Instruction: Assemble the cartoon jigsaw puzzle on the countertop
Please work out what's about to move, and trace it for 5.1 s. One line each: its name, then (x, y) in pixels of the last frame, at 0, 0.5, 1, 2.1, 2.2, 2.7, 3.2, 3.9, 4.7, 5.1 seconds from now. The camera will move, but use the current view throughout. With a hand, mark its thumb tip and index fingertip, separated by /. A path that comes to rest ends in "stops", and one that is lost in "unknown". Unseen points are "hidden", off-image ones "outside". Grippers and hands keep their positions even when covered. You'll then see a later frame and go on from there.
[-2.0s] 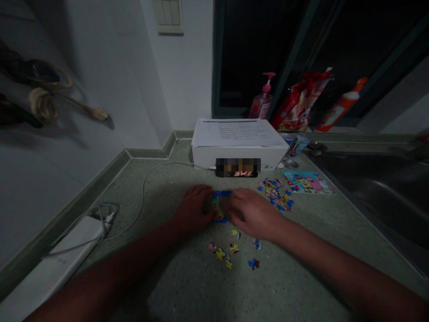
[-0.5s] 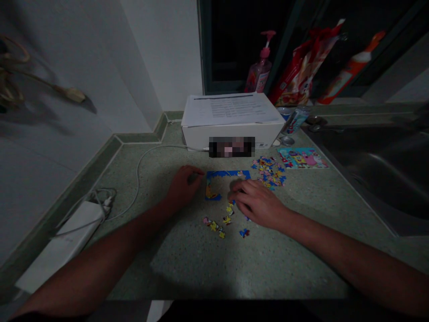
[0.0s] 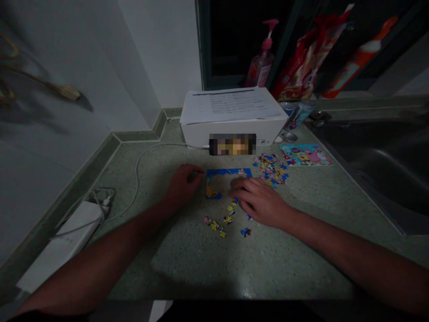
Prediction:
blue puzzle piece with red spot: (246, 233) (246, 233) (246, 233) (246, 233) (246, 233) (246, 233) (246, 229) (234, 206) (220, 196) (220, 196)
left hand: (199, 175)/(202, 174) (200, 175)/(203, 174) (199, 175)/(203, 174) (199, 176)/(203, 174) (199, 176)/(203, 175) (199, 176)/(202, 174) (199, 175)/(203, 174) (200, 176)/(203, 174) (205, 185)/(208, 172) (206, 185)/(209, 173)
right hand: (240, 197)/(231, 198) (243, 193)/(234, 197) (245, 192)/(237, 198) (247, 225)/(249, 223) (249, 234)/(247, 229) (253, 228)/(245, 233) (252, 230)/(248, 229) (238, 212)/(234, 204) (224, 197)/(223, 191) (225, 197)/(224, 193)

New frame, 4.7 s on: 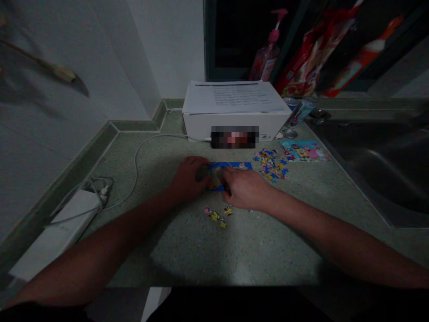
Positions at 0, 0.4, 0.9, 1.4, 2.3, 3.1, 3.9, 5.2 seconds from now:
red and white puzzle piece: (243, 181) (243, 181) (243, 181) (244, 181) (244, 181) (244, 183) (230, 184) (229, 187)
left hand: (206, 178)/(210, 165) (207, 178)/(211, 166) (201, 168)/(204, 166) stops
right hand: (226, 189)/(224, 184) (226, 190)/(225, 186) (251, 170)/(248, 171) (251, 182)/(249, 182) (249, 183)/(242, 180) (246, 185)/(242, 183) (232, 187)/(233, 184) (232, 190)/(234, 189)

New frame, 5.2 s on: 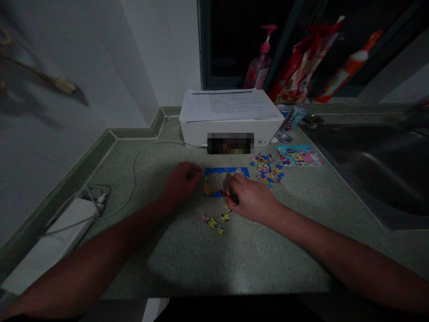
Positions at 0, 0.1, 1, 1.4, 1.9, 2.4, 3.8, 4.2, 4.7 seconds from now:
left hand: (199, 174)/(203, 173) (198, 174)/(203, 173) (199, 174)/(204, 173) (197, 174)/(201, 173) (217, 197)/(220, 190) (217, 197)/(221, 194) (199, 170)/(200, 172) stops
right hand: (228, 195)/(230, 194) (228, 195)/(230, 195) (226, 195)/(229, 194) (226, 194)/(229, 194) (229, 196)/(230, 193) (228, 196)/(230, 194) (243, 190)/(242, 193) stops

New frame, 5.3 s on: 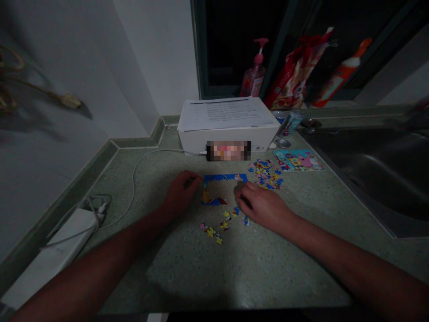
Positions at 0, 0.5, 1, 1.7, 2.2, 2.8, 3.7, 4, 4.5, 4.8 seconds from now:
pink puzzle piece: (203, 226) (203, 226) (203, 226) (204, 225) (205, 226) (203, 224) (229, 200) stops
right hand: (240, 198)/(239, 199) (240, 197)/(239, 199) (204, 228)/(202, 226) (202, 230)/(205, 224) (204, 230)/(206, 224) (206, 230)/(205, 232) (231, 198)/(231, 198) (232, 199)/(231, 199) stops

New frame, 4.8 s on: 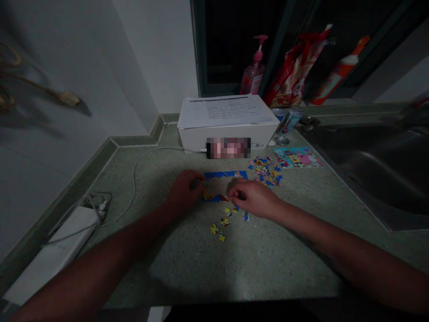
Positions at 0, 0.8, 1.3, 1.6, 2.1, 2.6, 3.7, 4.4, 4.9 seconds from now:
left hand: (201, 182)/(204, 181) (196, 173)/(197, 174) stops
right hand: (235, 197)/(231, 199) (251, 194)/(249, 197) (251, 195)/(249, 198) (251, 196)/(249, 198) (250, 202)/(249, 204) (249, 206)/(250, 209) (243, 211)/(242, 214) (249, 198)/(247, 202) (248, 199)/(246, 203)

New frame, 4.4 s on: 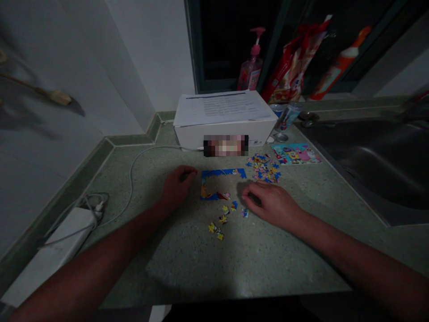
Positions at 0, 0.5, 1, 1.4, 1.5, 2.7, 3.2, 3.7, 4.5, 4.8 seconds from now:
right hand: (247, 196)/(245, 200) (246, 197)/(244, 201) (255, 198)/(239, 194) (253, 199)/(237, 196) (253, 199)/(236, 195) (250, 198)/(236, 196) (249, 199)/(236, 196) (249, 198)/(236, 195) (252, 195)/(237, 189) (248, 197)/(234, 193)

